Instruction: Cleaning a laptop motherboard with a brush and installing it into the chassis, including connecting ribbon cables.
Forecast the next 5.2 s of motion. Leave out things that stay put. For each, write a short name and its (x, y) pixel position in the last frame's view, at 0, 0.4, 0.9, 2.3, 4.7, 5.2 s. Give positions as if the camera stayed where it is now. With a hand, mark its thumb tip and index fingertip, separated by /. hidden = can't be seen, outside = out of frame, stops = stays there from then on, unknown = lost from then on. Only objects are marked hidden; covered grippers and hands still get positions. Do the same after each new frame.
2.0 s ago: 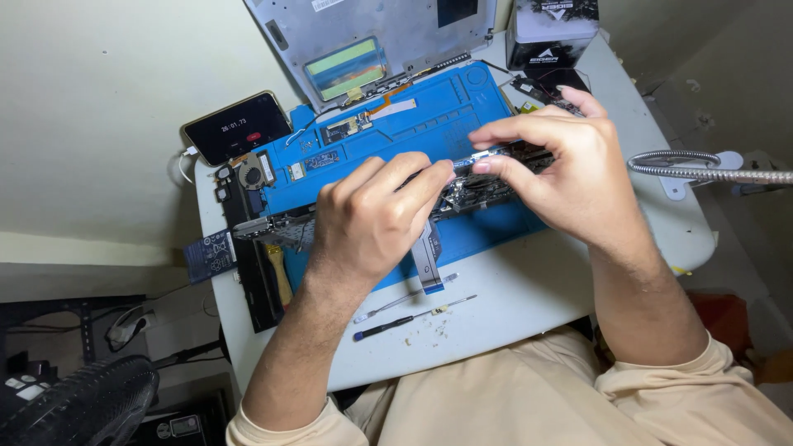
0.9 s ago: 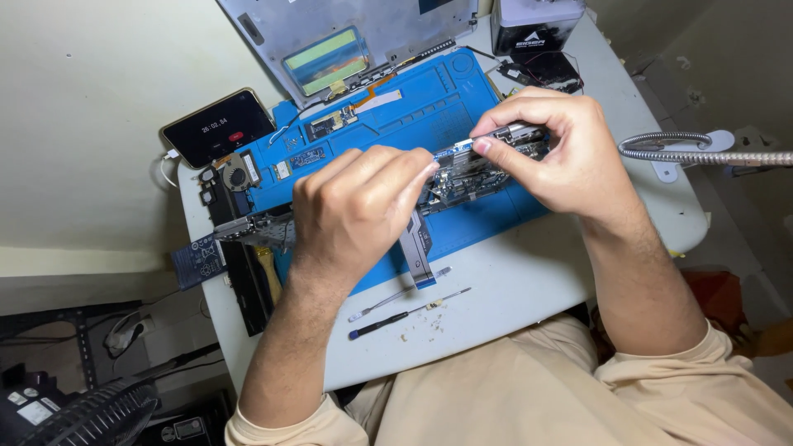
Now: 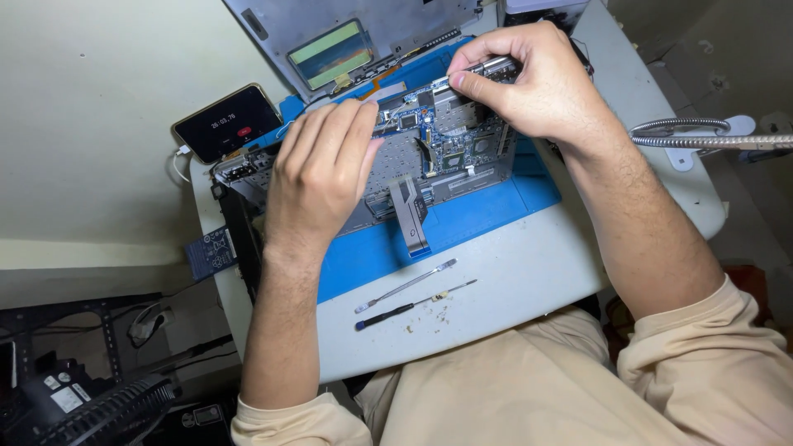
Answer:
blue laptop motherboard: (456, 146) (461, 155) (474, 196) (557, 145) (421, 278) (421, 278)
left hand: (382, 133)/(373, 107) (386, 142)/(375, 112) (380, 179)/(378, 170) (363, 168)/(325, 145) (384, 71)/(372, 75) (400, 80)/(400, 57)
right hand: (452, 78)/(451, 78) (454, 80)/(453, 78) (459, 74)/(455, 76) (461, 95)/(466, 74) unknown

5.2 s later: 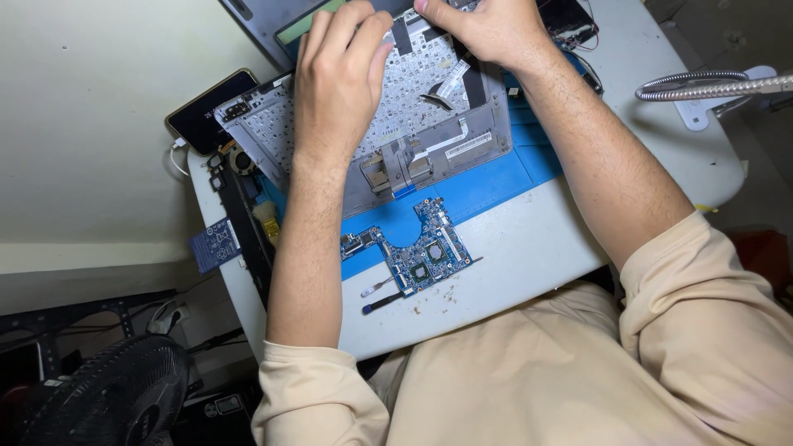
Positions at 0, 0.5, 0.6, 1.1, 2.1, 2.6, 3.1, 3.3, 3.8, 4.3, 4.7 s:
silver laptop keyboard chassis: (384, 118) (375, 120) (375, 127) (385, 161) (389, 164) (377, 126) (373, 125) (375, 125) (394, 168) (390, 174) (385, 173)
left hand: (389, 47)/(386, 20) (380, 34)/(380, 19) (394, 47)/(390, 31) (427, 115)/(419, 100) (448, 94)/(440, 98) (412, 20)/(400, 24) (414, 17)/(400, 21) (424, 37)/(414, 40) (453, 108)/(448, 111) (459, 124)/(452, 129) (455, 118)/(450, 121)

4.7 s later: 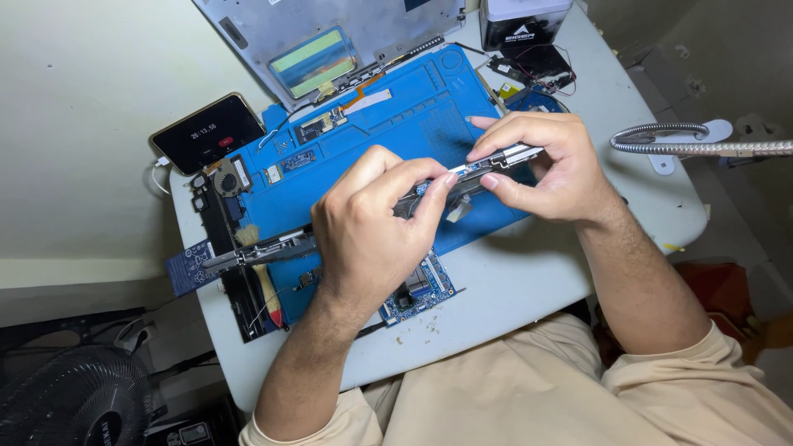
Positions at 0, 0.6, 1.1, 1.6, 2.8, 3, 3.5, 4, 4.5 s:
left hand: (448, 170)/(443, 173) (439, 178)/(435, 160) (412, 184)/(414, 183) (414, 183)/(416, 179) (427, 189)/(422, 182) (423, 187)/(422, 180) (423, 196)/(402, 175) (418, 182)/(411, 176) (410, 186)/(384, 181)
right hand: (479, 171)/(477, 156) (463, 167)/(470, 151) (456, 163)/(465, 150) (457, 163)/(466, 149) (453, 156)/(450, 153) (452, 155)/(451, 150) (456, 162)/(456, 151) (465, 156)/(461, 149) (467, 138)/(462, 135)

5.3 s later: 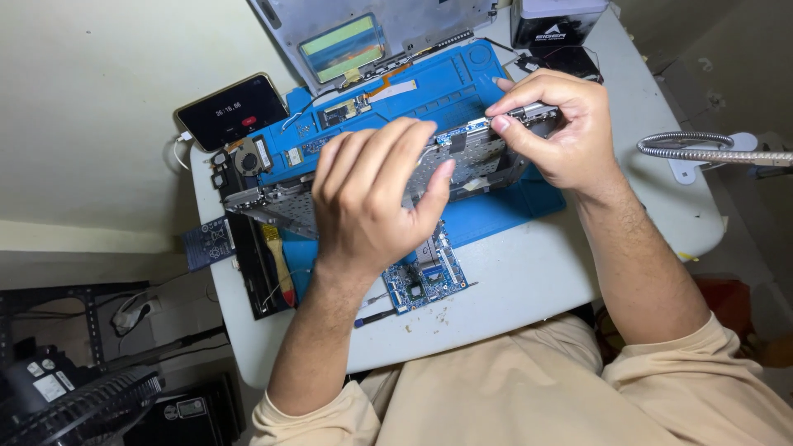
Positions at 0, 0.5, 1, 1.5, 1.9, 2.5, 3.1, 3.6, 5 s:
silver laptop keyboard chassis: (403, 180) (401, 185) (398, 182) (401, 186) (414, 224) (414, 225) (408, 205) (404, 179) (381, 144)
left hand: (446, 158)/(433, 128) (467, 133)/(477, 135) (471, 145)/(481, 129) (474, 156)/(483, 150) (492, 209)/(500, 206) (494, 207)/(496, 205) (485, 170)/(490, 166) (465, 128)/(471, 114) (292, 204)/(268, 183)
right hand: (494, 117)/(493, 115) (504, 118)/(493, 117) (497, 122)/(491, 116) (501, 147)/(515, 122) (512, 195)/(539, 178) (513, 191)/(548, 181) (505, 169)/(552, 159) (495, 116)/(533, 104) (448, 33)/(475, 20)

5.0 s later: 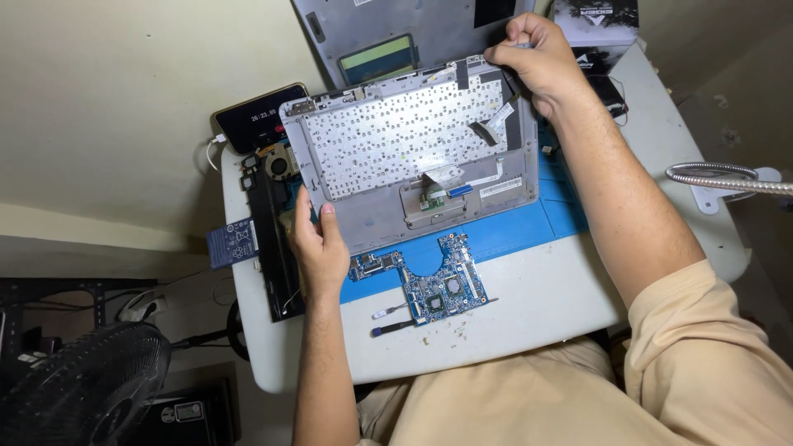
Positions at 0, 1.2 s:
silver laptop keyboard chassis: (415, 155) (441, 220)
left hand: (325, 208)/(302, 186) (340, 260)/(328, 238)
right hand: (487, 54)/(515, 43) (535, 185)/(533, 162)

